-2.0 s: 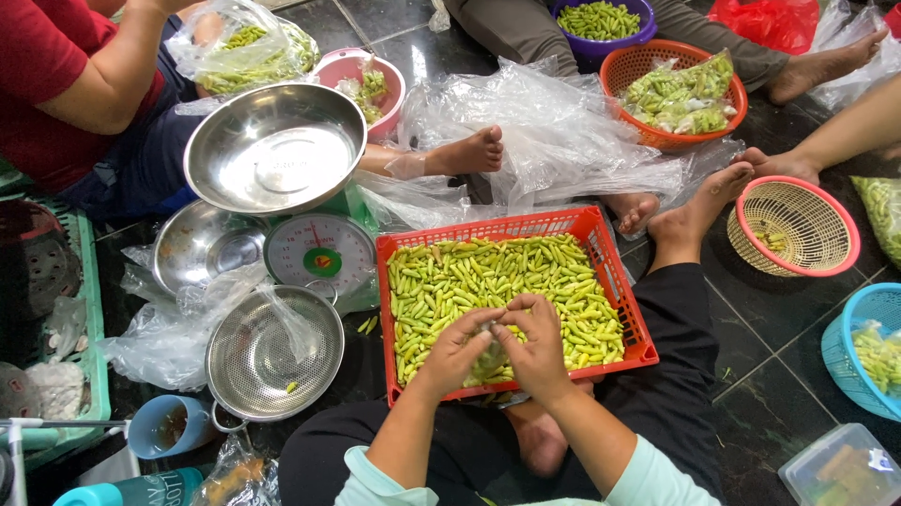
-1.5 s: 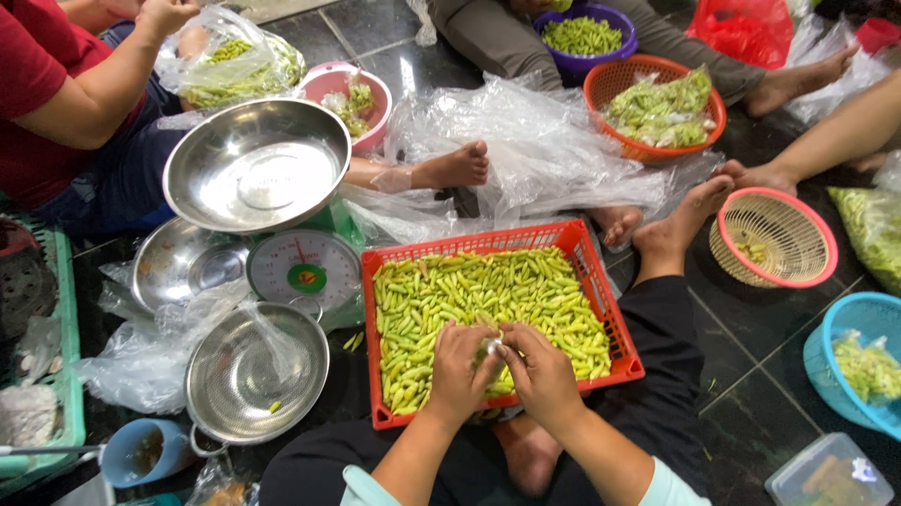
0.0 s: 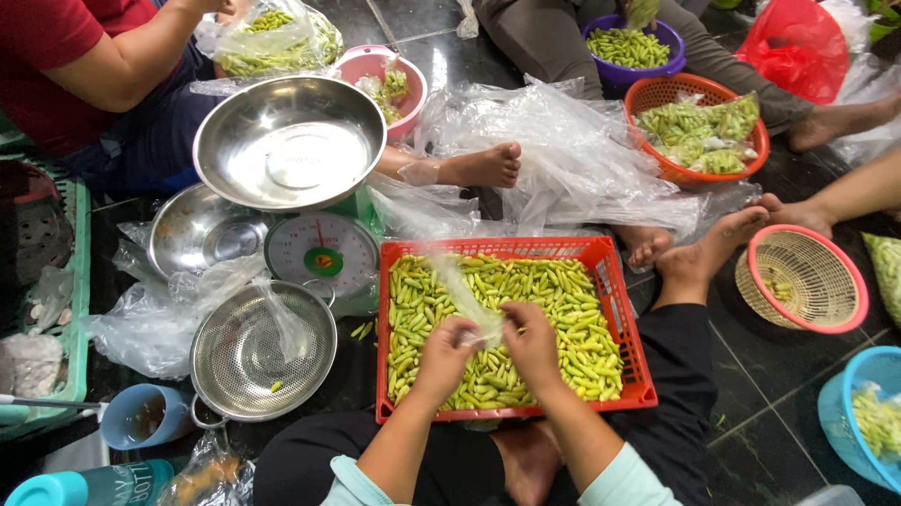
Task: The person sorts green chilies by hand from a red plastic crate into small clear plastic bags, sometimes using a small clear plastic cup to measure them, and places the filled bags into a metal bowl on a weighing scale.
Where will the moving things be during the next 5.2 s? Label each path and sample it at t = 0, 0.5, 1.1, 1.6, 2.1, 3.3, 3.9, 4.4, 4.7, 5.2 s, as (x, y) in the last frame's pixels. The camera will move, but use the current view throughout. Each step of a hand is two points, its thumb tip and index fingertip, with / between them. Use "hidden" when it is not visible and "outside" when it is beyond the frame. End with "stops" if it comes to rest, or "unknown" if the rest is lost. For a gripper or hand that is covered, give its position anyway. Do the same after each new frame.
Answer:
small clear plastic bag: (465, 298) (436, 309) (465, 333) (434, 318) (433, 314) (442, 322) (477, 309) (459, 309) (442, 304) (442, 316)
left hand: (482, 348)/(478, 337) (461, 353)/(456, 340) (460, 352)/(450, 327) (454, 338)/(453, 328) (467, 356)/(459, 328) (451, 333)/(421, 277) (497, 331)/(462, 266) (490, 330)/(446, 259) (470, 327)/(420, 259) (469, 341)/(419, 262)
right hand: (503, 327)/(499, 311) (488, 345)/(483, 331) (494, 328)/(487, 335) (476, 352)/(475, 339) (474, 343)/(473, 337) (452, 355)/(455, 320) (487, 319)/(474, 299) (475, 304)/(454, 288) (487, 318)/(492, 291) (480, 385)/(480, 338)

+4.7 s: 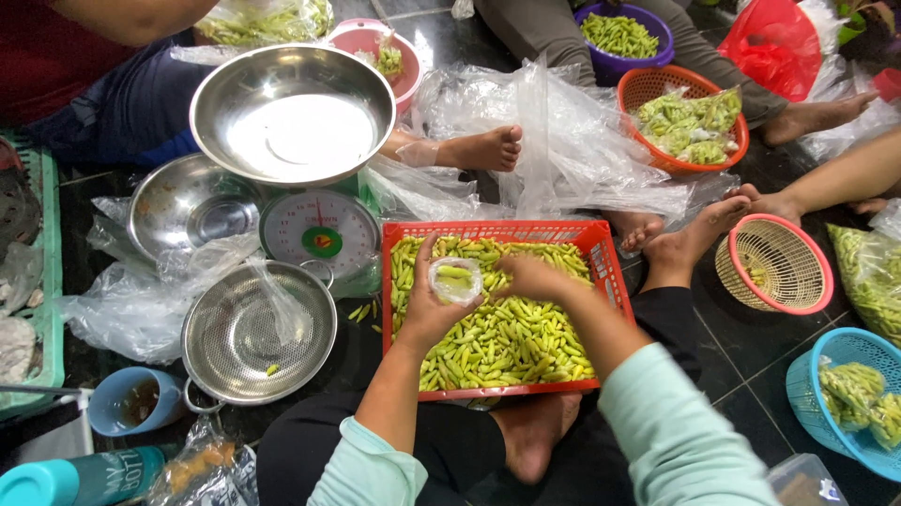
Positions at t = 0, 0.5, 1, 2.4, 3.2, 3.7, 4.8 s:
small clear plastic bag: (455, 281) (456, 293) (460, 289) (455, 293) (457, 287) (431, 179) (341, 137)
left hand: (483, 305)/(432, 235) (483, 318)/(433, 238) (482, 316)/(435, 239) (476, 320)/(423, 237) (480, 315)/(412, 239) (442, 327)/(414, 256) (432, 312)/(410, 262)
right hand: (491, 297)/(495, 271) (481, 363)/(479, 318) (491, 284)/(474, 259) (499, 335)/(489, 321) (451, 303)/(443, 258) (448, 124)/(435, 113) (459, 229)/(457, 220)

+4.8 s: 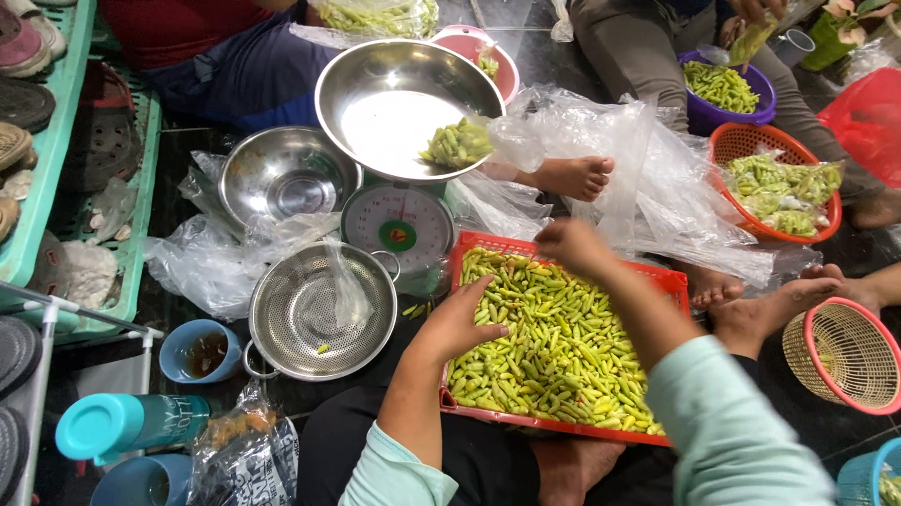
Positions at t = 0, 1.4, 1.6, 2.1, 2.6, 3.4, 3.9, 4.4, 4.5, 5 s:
small clear plastic bag: (465, 143) (465, 143) (465, 143) (465, 143) (465, 143) (481, 122) (464, 135) (464, 135) (456, 135) (494, 253)
small handful of green chilies: hidden (519, 148) (522, 123) (518, 103) (528, 101) hidden hidden hidden hidden hidden
left hand: (507, 331)/(490, 274) (505, 324)/(488, 280) (506, 323)/(489, 280) (506, 320)/(488, 277) (485, 227)/(461, 207) (478, 121)/(437, 78) (423, 178)/(371, 154) (341, 248)/(308, 243) (345, 247)/(309, 243) (520, 325)/(441, 223)
right hand: (539, 250)/(537, 240) (516, 157)/(510, 137) (521, 132)/(516, 114) (507, 119)/(502, 98) (508, 119)/(504, 106) (492, 109)/(487, 93) (536, 94)/(518, 85) (458, 145)/(489, 76) (466, 150)/(477, 100) (534, 223)/(515, 192)

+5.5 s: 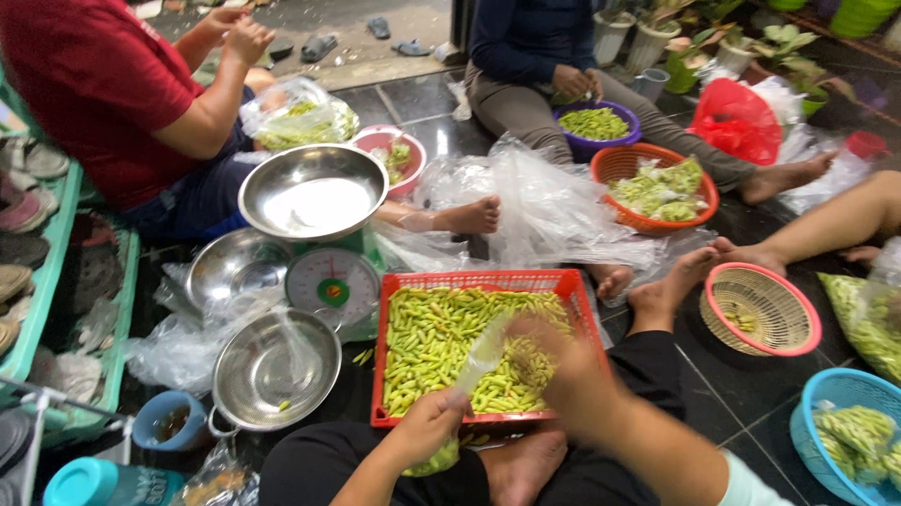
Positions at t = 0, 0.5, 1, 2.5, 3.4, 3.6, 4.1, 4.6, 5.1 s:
small clear plastic bag: (450, 415) (445, 446) (467, 440) (492, 423) (475, 438) (483, 435) (490, 445) (522, 410) (572, 310)
left hand: (463, 408)/(470, 419) (459, 440)/(457, 458) (455, 437)/(458, 432) (479, 425)/(486, 420) (475, 423)/(480, 429) (484, 428)/(488, 433) (481, 431)/(491, 413) (531, 389)/(525, 390) (498, 362)/(499, 351)
right hand: (508, 371)/(496, 351) (546, 388)/(536, 370) (530, 449)/(532, 467) (491, 429)/(494, 420) (486, 434)/(491, 421) (488, 437)/(492, 428) (490, 444)/(495, 438) (538, 394)/(537, 390) (599, 280)/(595, 280)

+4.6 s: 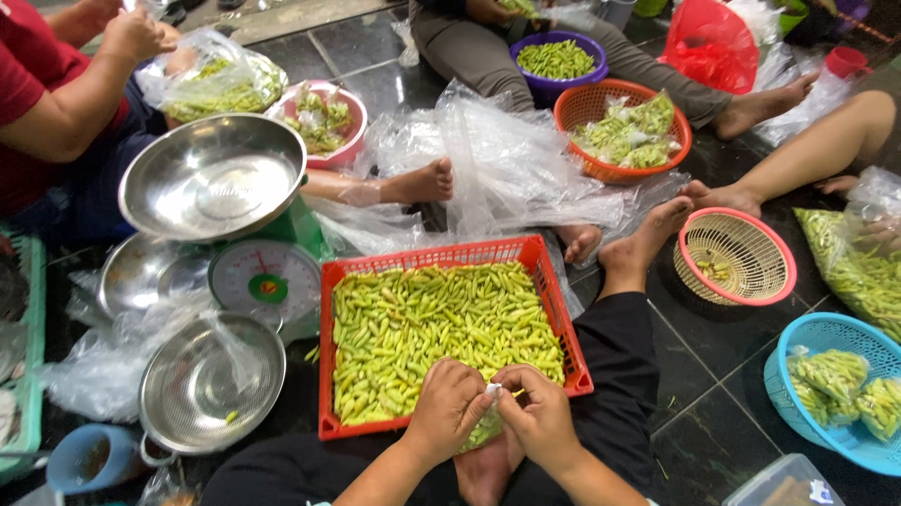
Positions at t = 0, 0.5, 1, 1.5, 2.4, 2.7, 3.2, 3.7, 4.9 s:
small clear plastic bag: (483, 419) (535, 299) hidden hidden hidden hidden hidden hidden hidden
small clear plastic bag: hidden hidden hidden (472, 273) (423, 328) (447, 326) (438, 328) (429, 324) (437, 364)
left hand: (491, 396)/(486, 395) (461, 358)/(462, 346) (459, 359)/(462, 357) (446, 347)/(421, 315) (413, 345)/(430, 343) (435, 358)/(439, 352) (439, 362)/(441, 356) (427, 354)/(430, 347) (429, 371)/(427, 318)
right hand: (501, 397)/(500, 393) (564, 263)/(560, 263) (556, 196)/(554, 171) (455, 328)/(459, 326) (467, 360)/(459, 362) (471, 360)/(457, 350) (466, 348)/(462, 348) (444, 373)/(429, 353) (469, 349)/(453, 342)

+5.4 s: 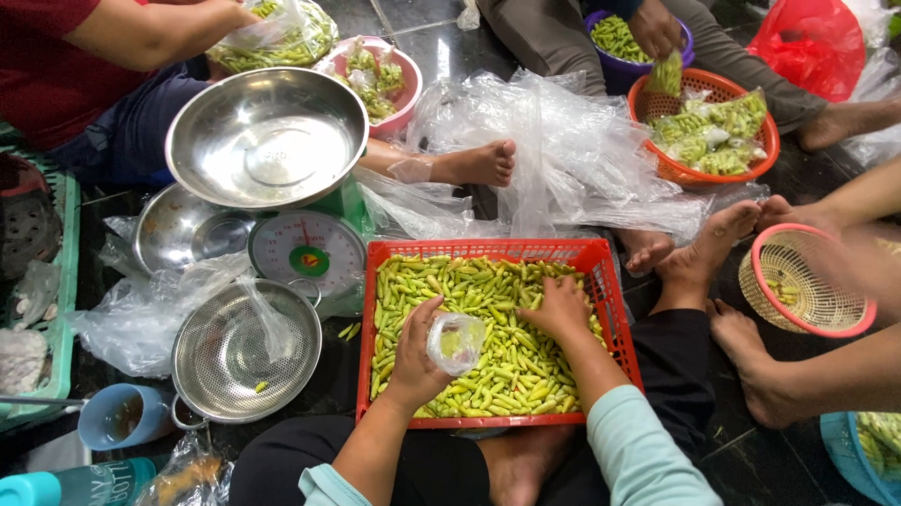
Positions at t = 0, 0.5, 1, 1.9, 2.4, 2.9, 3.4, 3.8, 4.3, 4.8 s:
small clear plastic bag: (455, 343) (459, 328) (451, 326) (430, 327) (437, 329) (443, 325) (440, 325) (437, 318) (446, 319) (452, 314)
left hand: (470, 358)/(440, 298) (474, 354)/(442, 290) (475, 351)/(444, 293) (462, 354)/(415, 284) (465, 353)/(423, 284) (468, 351)/(428, 281) (467, 348)/(422, 276) (461, 337)/(391, 274) (463, 339)/(396, 273) (468, 337)/(450, 295)
right hand: (515, 314)/(545, 285) (517, 321)/(509, 300) (456, 330)/(443, 303) (458, 356)/(471, 314) (481, 380)/(475, 341) (490, 327)/(475, 308) (447, 329)/(426, 311) (489, 306)/(485, 287) (449, 410)/(456, 340) (494, 356)/(486, 339)

